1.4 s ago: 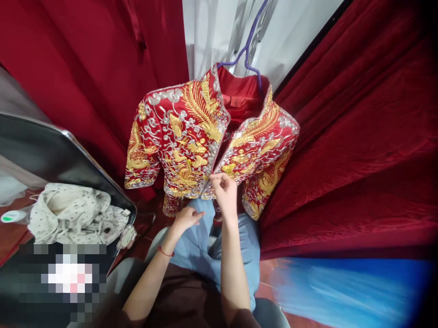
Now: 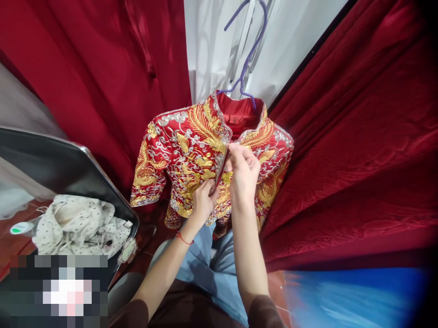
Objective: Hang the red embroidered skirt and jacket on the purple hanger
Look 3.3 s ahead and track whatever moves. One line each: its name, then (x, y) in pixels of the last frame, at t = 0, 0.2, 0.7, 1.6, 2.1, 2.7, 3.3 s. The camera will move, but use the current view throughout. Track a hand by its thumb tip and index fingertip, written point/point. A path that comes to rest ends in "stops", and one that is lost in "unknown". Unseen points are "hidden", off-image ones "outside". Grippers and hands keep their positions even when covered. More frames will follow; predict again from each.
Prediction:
left hand: (217, 186)/(215, 192) (218, 186)/(216, 192) (219, 148)/(222, 136) (220, 121)/(216, 117) (198, 95)/(196, 109) (157, 111)/(158, 123) (192, 115)/(176, 123)
right hand: (232, 143)/(228, 150) (231, 147)/(227, 151) (223, 142)/(223, 154) (241, 145)/(242, 156) (267, 122)/(278, 141) unknown

